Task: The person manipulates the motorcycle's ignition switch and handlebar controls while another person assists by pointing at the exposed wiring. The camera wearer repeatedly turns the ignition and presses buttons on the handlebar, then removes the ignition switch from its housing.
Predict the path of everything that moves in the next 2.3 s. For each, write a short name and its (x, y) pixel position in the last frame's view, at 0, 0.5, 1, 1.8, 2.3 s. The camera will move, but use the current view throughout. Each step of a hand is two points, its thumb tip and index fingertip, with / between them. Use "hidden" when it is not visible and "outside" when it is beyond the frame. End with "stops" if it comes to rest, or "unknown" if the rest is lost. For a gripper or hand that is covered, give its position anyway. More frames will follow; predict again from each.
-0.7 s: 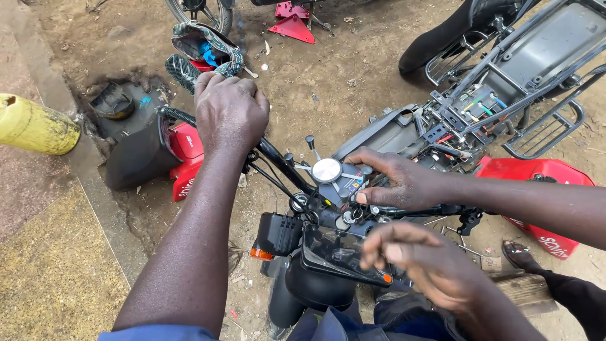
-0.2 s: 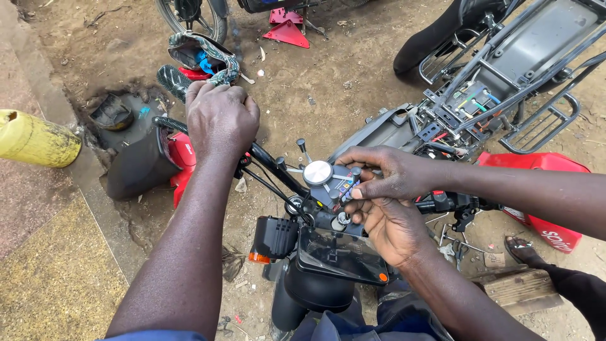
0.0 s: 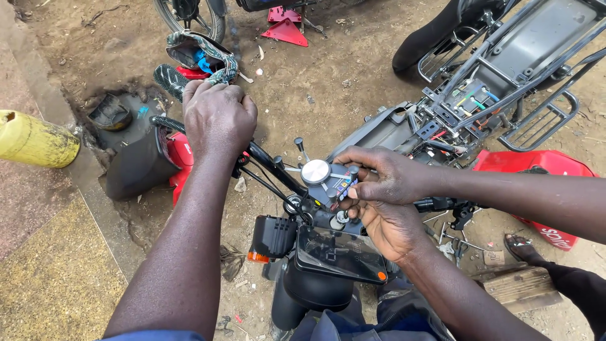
right hand: (343, 186)/(332, 168) (349, 189)/(344, 181) (368, 211)/(356, 200) (377, 198)/(361, 177) (358, 182)/(341, 156)

